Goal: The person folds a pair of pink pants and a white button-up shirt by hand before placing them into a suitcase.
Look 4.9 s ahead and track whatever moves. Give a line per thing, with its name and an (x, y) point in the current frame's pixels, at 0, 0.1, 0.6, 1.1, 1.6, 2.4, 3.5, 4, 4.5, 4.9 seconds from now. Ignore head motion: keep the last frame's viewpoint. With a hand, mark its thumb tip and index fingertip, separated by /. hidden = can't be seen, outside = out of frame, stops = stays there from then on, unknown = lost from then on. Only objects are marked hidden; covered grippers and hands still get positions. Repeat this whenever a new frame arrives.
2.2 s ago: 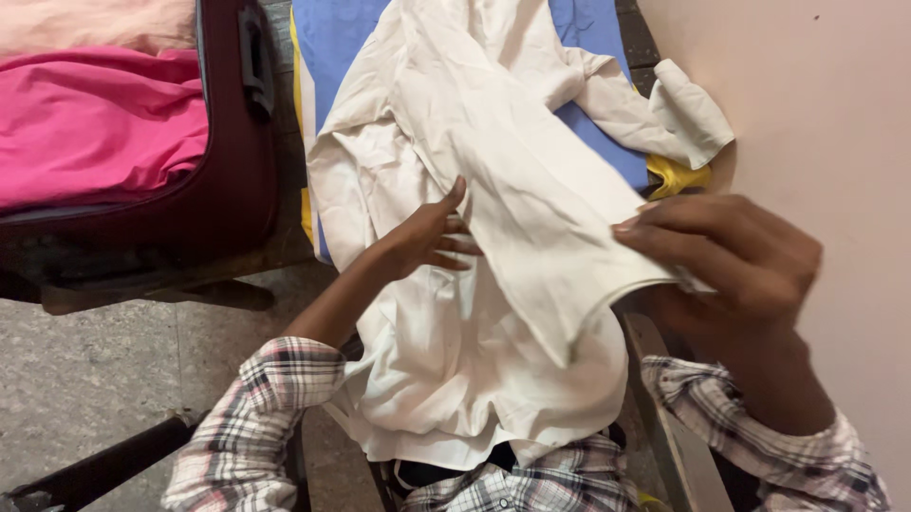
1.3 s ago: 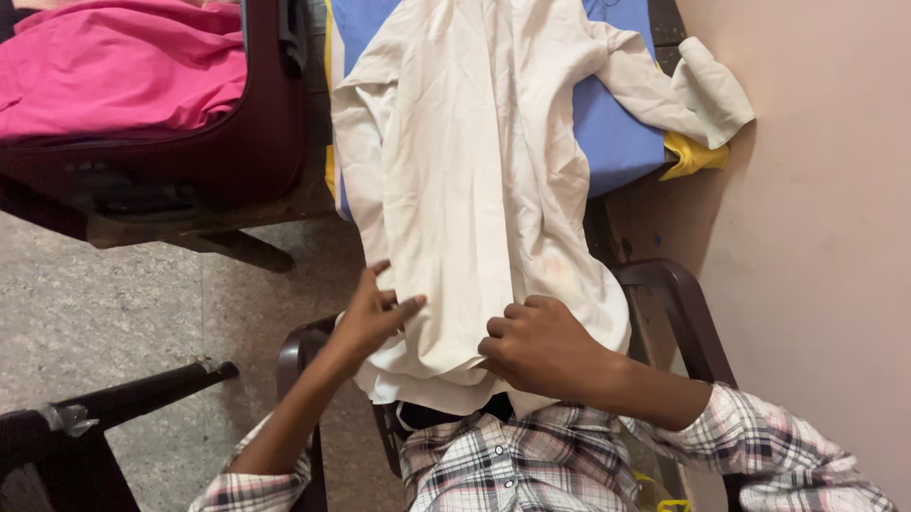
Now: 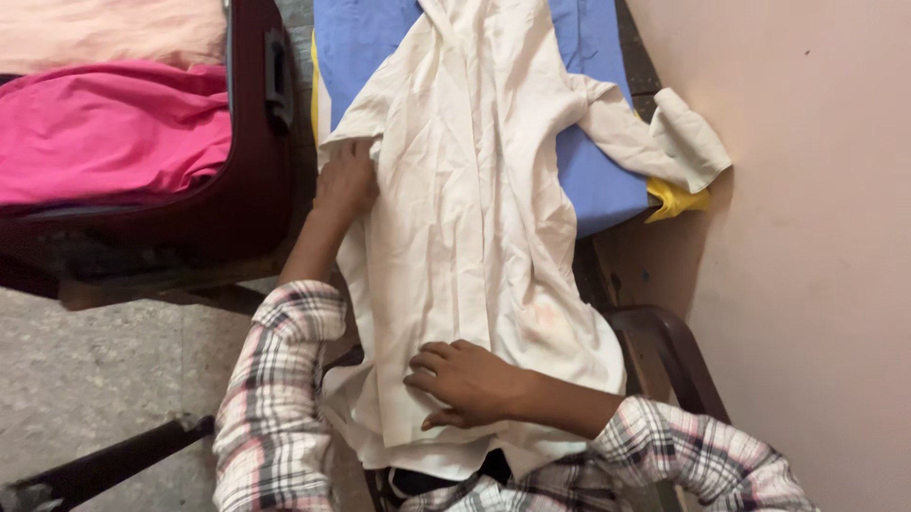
white button-up shirt: (470, 220) (464, 220) (464, 213) (460, 222) (451, 214) (454, 226) (452, 227) (449, 225) (449, 206) (454, 226)
left hand: (364, 175)/(367, 144) (355, 165)/(356, 128) (344, 171)/(330, 124) (369, 356)/(337, 319) (370, 394)/(372, 395) (386, 433)/(360, 371) (415, 432)/(403, 405) (432, 405)/(404, 361) (464, 268)/(463, 216) (261, 51)/(236, 51)
right hand: (430, 429)/(409, 378) (432, 426)/(410, 374) (444, 426)/(405, 372) (424, 396)/(415, 366) (406, 383)/(408, 371) (450, 378)/(437, 356) unknown

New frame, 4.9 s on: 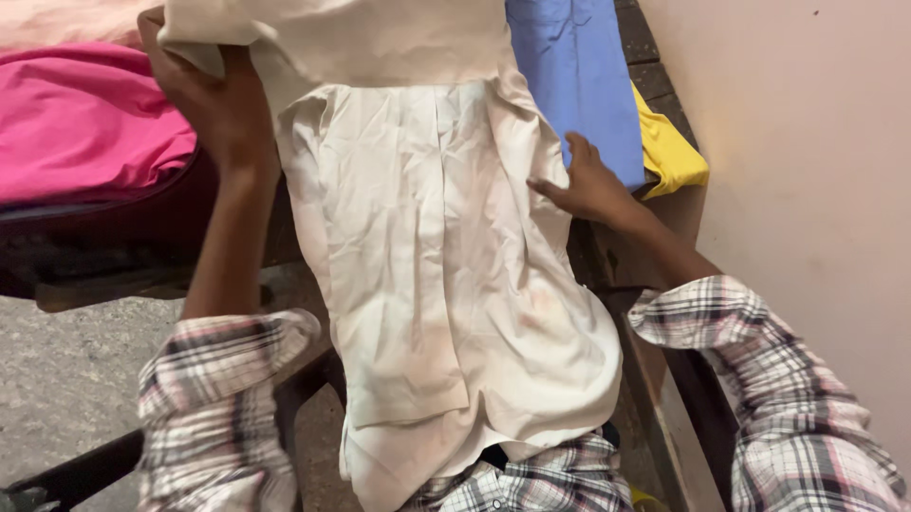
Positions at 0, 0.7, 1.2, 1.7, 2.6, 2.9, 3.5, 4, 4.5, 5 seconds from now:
left hand: (231, 26)/(203, 26) (332, 193)/(337, 138) (311, 162)/(306, 147) (440, 265)/(403, 265) (439, 270)/(463, 230) (485, 319)/(477, 292) (502, 324)/(465, 251) (539, 402)/(559, 388) (582, 463)/(613, 458) (402, 115)/(401, 109)
right hand: (530, 184)/(568, 127) (561, 173)/(577, 165) (569, 175)/(580, 170) (499, 167)/(465, 191) (512, 164)/(496, 169) (486, 194)/(487, 225) (520, 152)/(491, 168) (579, 223)/(570, 198) (576, 283)/(591, 223) (543, 138)/(568, 106)

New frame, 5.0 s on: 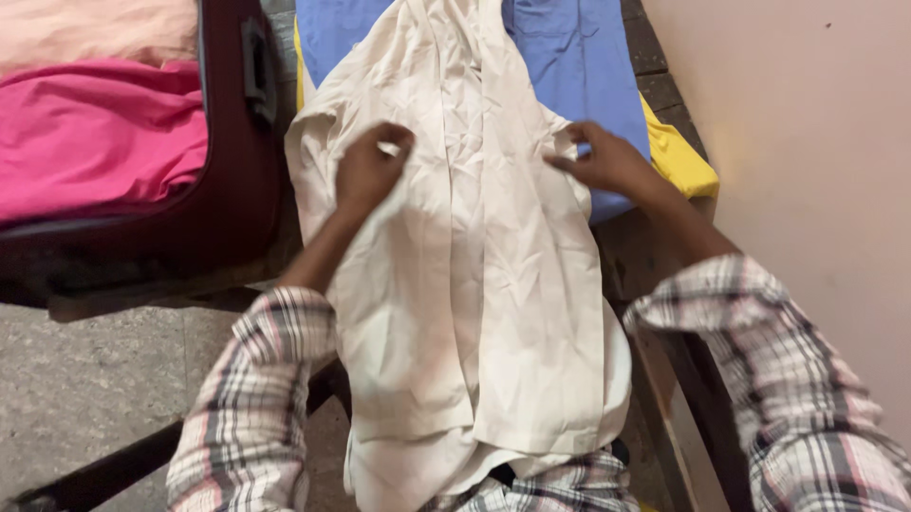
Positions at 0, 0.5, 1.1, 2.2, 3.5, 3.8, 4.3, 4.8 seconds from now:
white button-up shirt: (463, 249) (465, 285) (456, 211) (448, 210) (444, 222) (448, 224) (451, 228) (458, 238)
left hand: (409, 140)/(407, 134) (407, 78)/(389, 74) (353, 7)/outside (445, 129)/(437, 136) (494, 382)/(469, 358) (565, 374)/(548, 328) (585, 336)/(590, 315) (619, 358)/(622, 328)
right hand: (548, 159)/(572, 127) (511, 67)/(512, 81) (465, 2)/outside (579, 61)/(586, 51) (568, 296)/(597, 265) (575, 284)/(601, 260) (607, 297)/(604, 253) (624, 288)/(624, 249)

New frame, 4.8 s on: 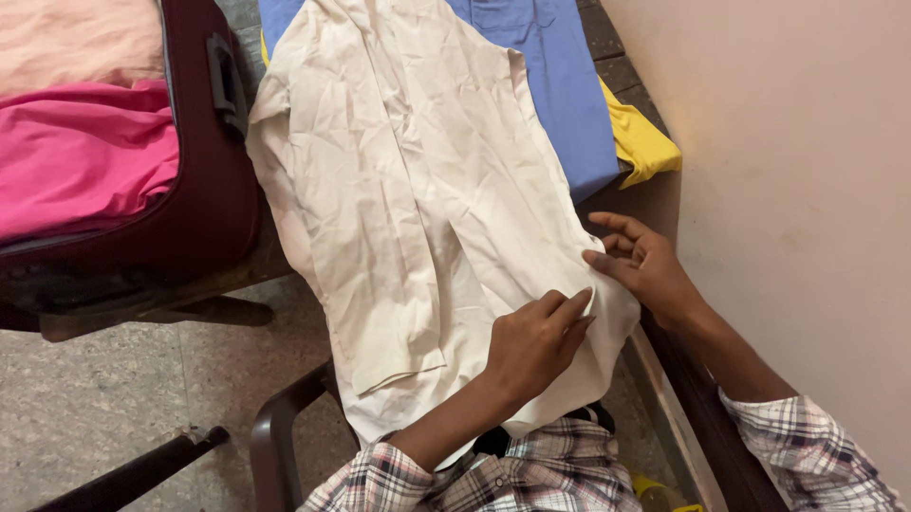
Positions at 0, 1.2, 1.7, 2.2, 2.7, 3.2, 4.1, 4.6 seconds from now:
left hand: (588, 323)/(589, 294) (582, 320)/(586, 296) (603, 363)/(607, 328) (484, 392)/(473, 346) (375, 376)/(338, 376) (369, 361)/(351, 360) (381, 440)/(332, 374) (379, 353)/(390, 342)
right hand: (590, 257)/(591, 222) (612, 318)/(600, 288) (598, 313)/(588, 312) (584, 329)/(592, 301) (606, 298)/(601, 276) (597, 302)/(592, 286) (494, 429)/(472, 348) (387, 381)/(391, 340)

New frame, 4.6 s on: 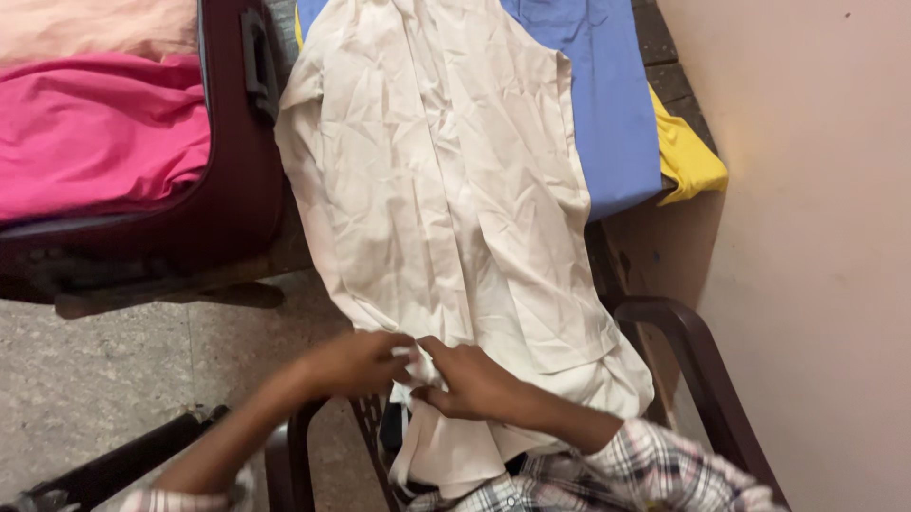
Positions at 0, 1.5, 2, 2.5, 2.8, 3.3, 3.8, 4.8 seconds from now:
white button-up shirt: (455, 220) (473, 199) (489, 196) (502, 210) (496, 202) (488, 196) (482, 201) (484, 221)
left hand: (408, 367)/(417, 353) (380, 4)/outside (476, 35)/(487, 9) (526, 86)/(553, 68) (507, 65)/(521, 65) (431, 43)/(438, 30) (388, 105)/(404, 69) (466, 419)/(446, 382)
right hand: (415, 396)/(419, 352) (524, 392)/(531, 367) (574, 375)/(611, 336) (586, 377)/(614, 369) (590, 372)/(602, 377) (590, 397)/(594, 368) (494, 455)/(497, 391) (556, 426)/(569, 383)

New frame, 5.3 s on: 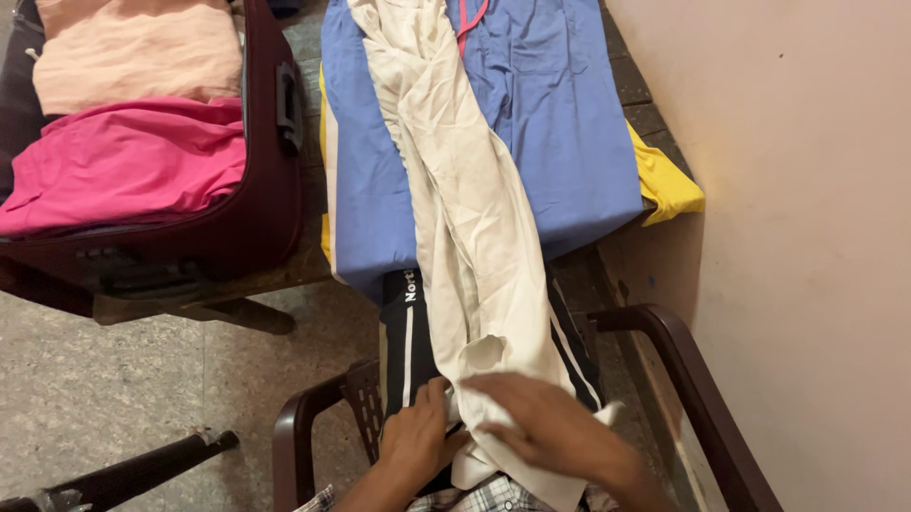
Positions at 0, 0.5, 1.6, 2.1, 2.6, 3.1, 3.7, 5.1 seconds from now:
left hand: (466, 439)/(438, 389) (479, 455)/(464, 455) (441, 500)/(446, 493) (461, 448)/(514, 403) (491, 448)/(501, 408) (471, 490)/(506, 399) (495, 453)/(517, 411) (503, 453)/(524, 425)
right hand: (478, 436)/(462, 382) (555, 442)/(577, 410) (475, 486)/(438, 426) (536, 386)/(521, 371) (522, 377)/(509, 358) (519, 375)/(504, 353) (518, 383)/(505, 356) (528, 350)/(478, 326)

